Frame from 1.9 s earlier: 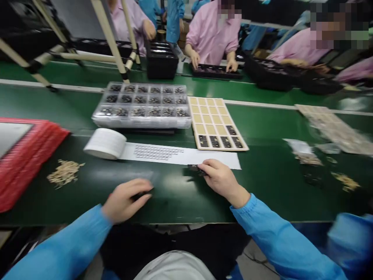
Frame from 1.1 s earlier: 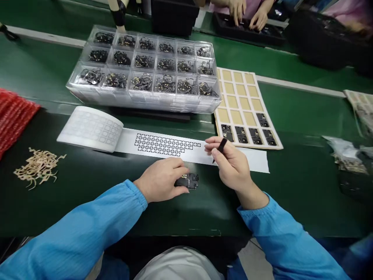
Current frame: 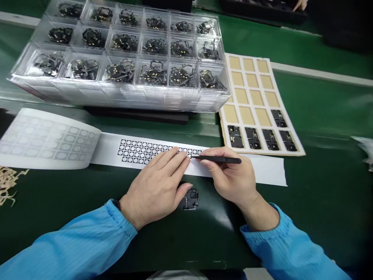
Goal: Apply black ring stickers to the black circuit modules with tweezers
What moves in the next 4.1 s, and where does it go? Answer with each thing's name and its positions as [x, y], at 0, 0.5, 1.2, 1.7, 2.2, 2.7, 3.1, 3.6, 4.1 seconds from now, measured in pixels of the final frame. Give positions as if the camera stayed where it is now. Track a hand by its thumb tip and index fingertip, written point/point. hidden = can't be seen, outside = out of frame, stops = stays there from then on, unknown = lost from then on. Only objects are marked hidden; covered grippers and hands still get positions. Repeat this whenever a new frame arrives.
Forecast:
black tweezers: [218, 159] [219, 157] [221, 158] [230, 172] [225, 184] stops
black ring sticker: [190, 157] [190, 157] [189, 156] [193, 173] [192, 191] stops
left hand: [189, 182]/[191, 159] [189, 183]/[191, 159] [189, 188]/[191, 165] [190, 207]/[189, 188] [187, 201]/[189, 189] stops
right hand: [205, 159]/[204, 157] [204, 159]/[204, 156] [207, 160]/[208, 155] [214, 175]/[217, 170] [211, 187]/[215, 184] stops

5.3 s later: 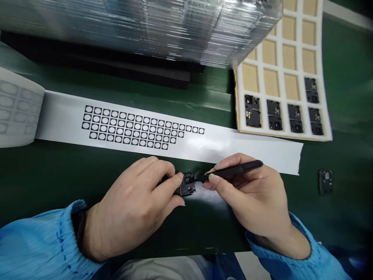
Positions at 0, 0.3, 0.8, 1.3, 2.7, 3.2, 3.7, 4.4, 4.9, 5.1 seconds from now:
black tweezers: [228, 171] [229, 171] [232, 177] [232, 214] [236, 201] [208, 218] [196, 216] [198, 214] [203, 218] [204, 215]
left hand: [179, 189]/[181, 178] [176, 193]/[184, 181] [174, 193]/[185, 184] [172, 193]/[185, 185] [173, 194]/[187, 183] [179, 204]/[187, 182] [182, 205]/[184, 189] [183, 204]/[185, 188] [181, 205]/[183, 190] [182, 207]/[186, 186]
right hand: [208, 176]/[215, 173] [208, 177]/[214, 172] [211, 182]/[216, 177] [212, 207]/[212, 199] [216, 199]/[220, 193] [203, 206]/[191, 182] [203, 204]/[188, 178] [202, 207]/[188, 177] [207, 206]/[188, 179] [210, 202]/[189, 179]

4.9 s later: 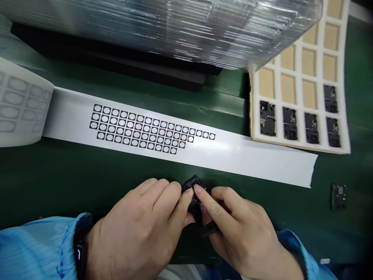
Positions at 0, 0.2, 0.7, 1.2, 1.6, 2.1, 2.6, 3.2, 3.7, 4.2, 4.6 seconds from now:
black tweezers: [210, 229] [211, 225] [292, 209] [248, 206] [243, 205] [244, 204] [246, 216] [245, 216] [247, 213] [248, 233] [241, 235]
left hand: [187, 213]/[189, 197] [188, 215]/[193, 193] [187, 211]/[193, 190] [186, 213]/[194, 192] [186, 212]/[194, 191] [188, 211]/[194, 189] [189, 212]/[194, 191] stops
right hand: [213, 215]/[196, 185] [217, 211]/[196, 186] [245, 200]/[236, 189] [222, 202]/[225, 201] [219, 201]/[221, 202] [218, 202]/[222, 200] [222, 204]/[221, 208] [220, 204]/[219, 207] [221, 204]/[222, 206] [225, 217]/[222, 216] [220, 217]/[215, 216]

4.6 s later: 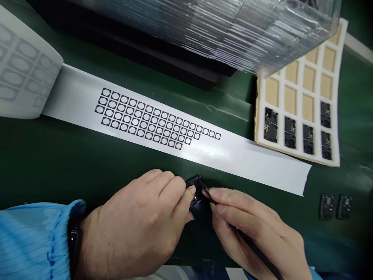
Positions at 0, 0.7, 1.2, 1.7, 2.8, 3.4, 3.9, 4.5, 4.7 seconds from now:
black tweezers: [242, 236] [251, 238] [246, 235] [244, 237] [244, 222] [240, 232] [244, 240] [239, 237] [239, 237]
left hand: [189, 209]/[194, 190] [190, 208]/[195, 190] [188, 211]/[191, 192] [190, 212]/[195, 189] [190, 214]/[192, 197] [189, 213]/[192, 195] [189, 213]/[195, 193] [190, 213]/[191, 199] [190, 213]/[193, 198]
right hand: [219, 217]/[216, 215] [221, 217]/[222, 215] [218, 212]/[219, 212] [221, 216]/[221, 214] [221, 207]/[222, 209] [217, 212]/[211, 211] [221, 213]/[217, 214] [218, 210]/[210, 207] [216, 208]/[210, 205]

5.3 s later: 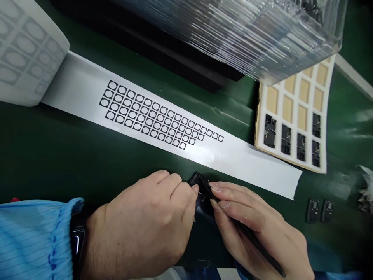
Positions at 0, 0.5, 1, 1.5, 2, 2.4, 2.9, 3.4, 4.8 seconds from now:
black tweezers: [242, 228] [243, 232] [242, 229] [243, 233] [254, 202] [249, 203] [245, 203] [247, 205] [250, 198]
left hand: [192, 212]/[193, 196] [191, 212]/[195, 195] [192, 214]/[194, 196] [190, 213]/[193, 197] [189, 211]/[197, 190] stops
right hand: [218, 210]/[216, 208] [219, 210]/[219, 209] [217, 210]/[216, 208] [217, 210]/[217, 210] [220, 194]/[235, 194] [214, 194]/[226, 194] [213, 193]/[221, 192] [210, 196]/[224, 193] [216, 189]/[225, 190]

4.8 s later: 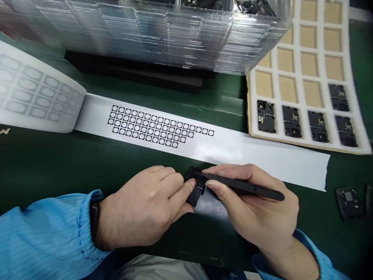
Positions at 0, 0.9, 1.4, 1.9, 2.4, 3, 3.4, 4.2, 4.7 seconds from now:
black tweezers: [240, 185] [239, 185] [239, 184] [247, 192] [241, 197] [242, 197] [261, 180] [252, 183] [248, 193]
left hand: [191, 204]/[196, 183] [191, 204]/[196, 183] [191, 205]/[197, 183] [191, 204]/[196, 183] [189, 203]/[196, 186] [192, 204]/[197, 185] [199, 201]/[184, 172] [185, 178]/[194, 176] [187, 182]/[197, 181]
right hand: [208, 180]/[215, 179] [207, 181]/[213, 179] [209, 180]/[216, 179] [214, 186]/[226, 185] [211, 190]/[219, 187] [213, 187]/[222, 186] [232, 174]/[241, 173] [220, 182]/[215, 171] [216, 188]/[210, 190]

